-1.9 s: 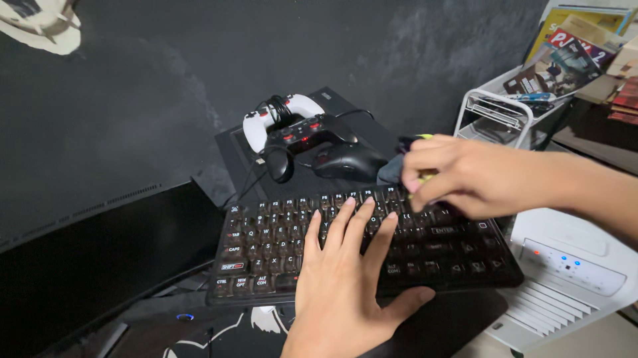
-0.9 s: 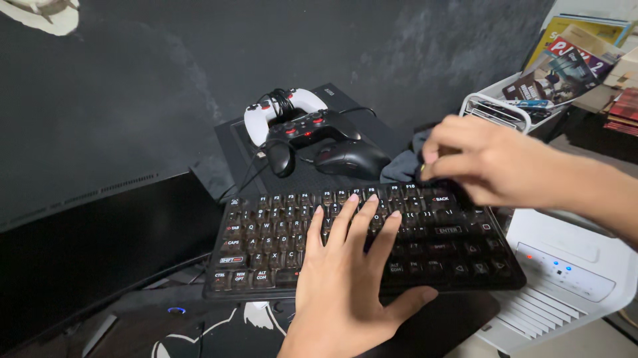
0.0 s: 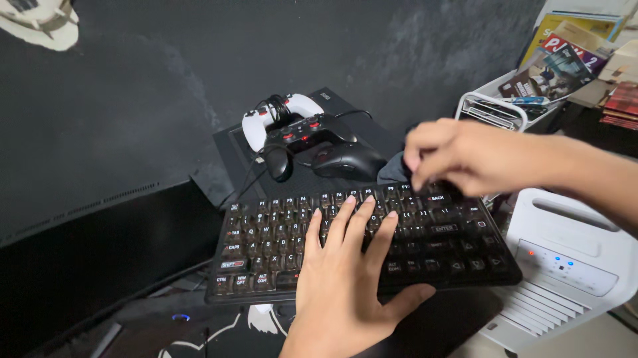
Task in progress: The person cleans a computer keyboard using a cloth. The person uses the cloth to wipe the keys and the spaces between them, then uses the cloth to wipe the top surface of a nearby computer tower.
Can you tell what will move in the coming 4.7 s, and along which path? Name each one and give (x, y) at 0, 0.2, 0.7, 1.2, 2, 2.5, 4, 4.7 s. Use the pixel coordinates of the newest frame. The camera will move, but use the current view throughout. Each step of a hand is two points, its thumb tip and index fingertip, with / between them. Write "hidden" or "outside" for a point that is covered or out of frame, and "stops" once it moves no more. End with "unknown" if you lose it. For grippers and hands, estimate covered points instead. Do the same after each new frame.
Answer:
gray and lime-green cloth: (407, 164) (414, 162) (416, 159) (415, 158) (494, 96) (525, 255) (507, 233) (508, 253)
right hand: (460, 188)/(422, 189) (462, 159)/(430, 165) (460, 212)/(430, 206) (460, 206)/(433, 202) (520, 18)/outside (492, 206)/(455, 188) (481, 218)/(458, 213) (460, 266)/(437, 247)

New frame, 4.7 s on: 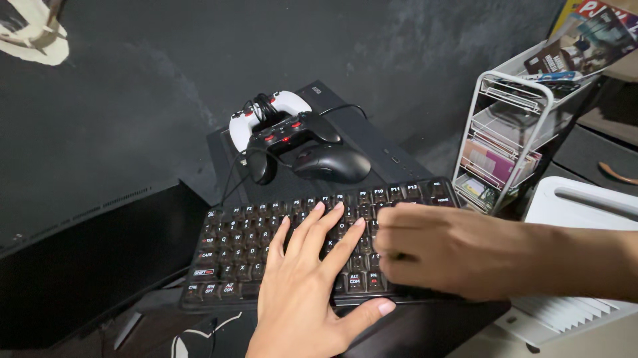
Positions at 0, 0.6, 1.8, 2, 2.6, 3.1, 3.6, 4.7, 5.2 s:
gray and lime-green cloth: (468, 268) (466, 290) (479, 300) (480, 295) (473, 274) (441, 278) (434, 210) (432, 318) (453, 315)
left hand: (389, 307)/(356, 222) (387, 308)/(354, 222) (347, 316)/(299, 227) (347, 315)/(299, 229) (350, 316)/(301, 229) (347, 314)/(299, 228) (347, 315)/(299, 229) stops
right hand: (419, 280)/(393, 259) (424, 273)/(404, 274) (400, 277)/(365, 277) (395, 277)/(375, 282) (381, 268)/(364, 272) (375, 261)/(341, 268) (365, 279)/(356, 273) (387, 292)/(343, 304) (387, 285)/(362, 293)

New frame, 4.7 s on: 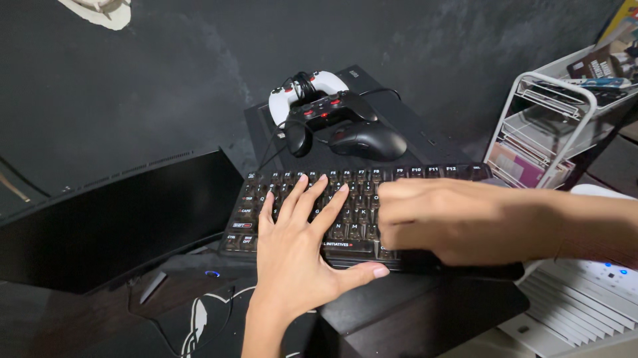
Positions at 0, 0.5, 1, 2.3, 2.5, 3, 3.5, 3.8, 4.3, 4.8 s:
gray and lime-green cloth: (478, 270) (496, 274) (420, 240) (516, 244) (528, 249) (530, 264) (423, 241) (516, 271) (526, 264) (523, 280)
right hand: (433, 247)/(392, 251) (430, 245)/(406, 249) (423, 254)/(399, 251) (427, 210)/(413, 205) (430, 208)/(416, 201) (440, 246)/(405, 244) (448, 272)/(421, 254) (433, 265)/(412, 254) (443, 233)/(422, 234) (455, 255)/(441, 249)

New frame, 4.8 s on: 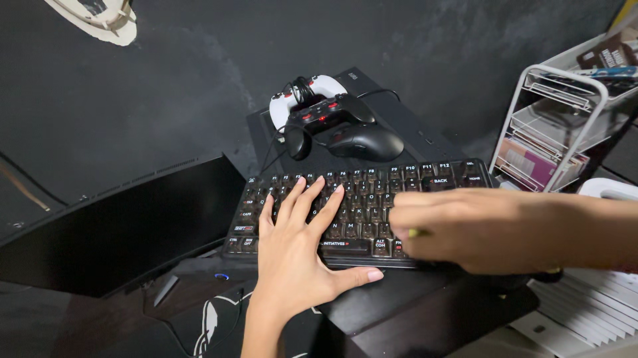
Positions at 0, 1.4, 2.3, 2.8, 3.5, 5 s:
gray and lime-green cloth: (508, 276) (523, 246) (526, 220) (435, 189) (387, 157) (373, 162)
left hand: (379, 277)/(338, 190) (379, 277)/(337, 190) (376, 277)/(332, 190) (371, 280)/(324, 187) (361, 283)/(312, 188) (323, 257)/(282, 188)
right hand: (443, 252)/(428, 247) (489, 220)/(456, 226) (490, 156)/(469, 155) (409, 179)/(376, 189) (397, 236)/(356, 236) (387, 224)/(350, 231)

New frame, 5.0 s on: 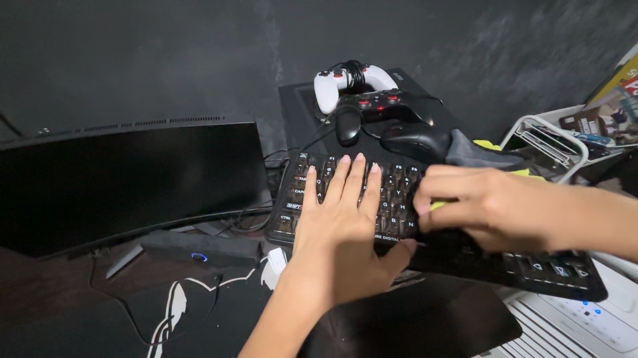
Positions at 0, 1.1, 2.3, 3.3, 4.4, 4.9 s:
left hand: (404, 247)/(368, 165) (407, 248)/(366, 166) (408, 248)/(364, 163) (408, 252)/(365, 167) (400, 245)/(339, 173) (401, 248)/(332, 173)
right hand: (474, 226)/(435, 226) (464, 236)/(429, 231) (449, 224)/(415, 220) (442, 227)/(410, 225) (426, 214)/(392, 215) (413, 223)/(389, 216)

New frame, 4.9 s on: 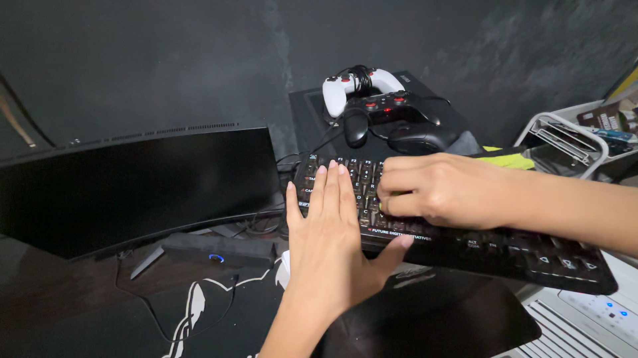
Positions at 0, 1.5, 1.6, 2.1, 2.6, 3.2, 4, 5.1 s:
gray and lime-green cloth: (485, 156) (470, 163) (471, 159) (467, 162) (466, 159) (455, 147) (451, 162) (437, 170)
left hand: (407, 245)/(339, 173) (404, 245)/(333, 170) (404, 246)/(332, 170) (404, 242)/(293, 168) (402, 247)/(293, 177) (401, 246)/(295, 176) (404, 244)/(291, 176) (371, 249)/(266, 182)
right hand: (419, 221)/(395, 214) (403, 228)/(377, 217) (412, 225)/(384, 219) (407, 232)/(379, 221) (404, 232)/(384, 223) (393, 198)/(361, 194) (383, 242)/(362, 219) (364, 252)/(360, 234)

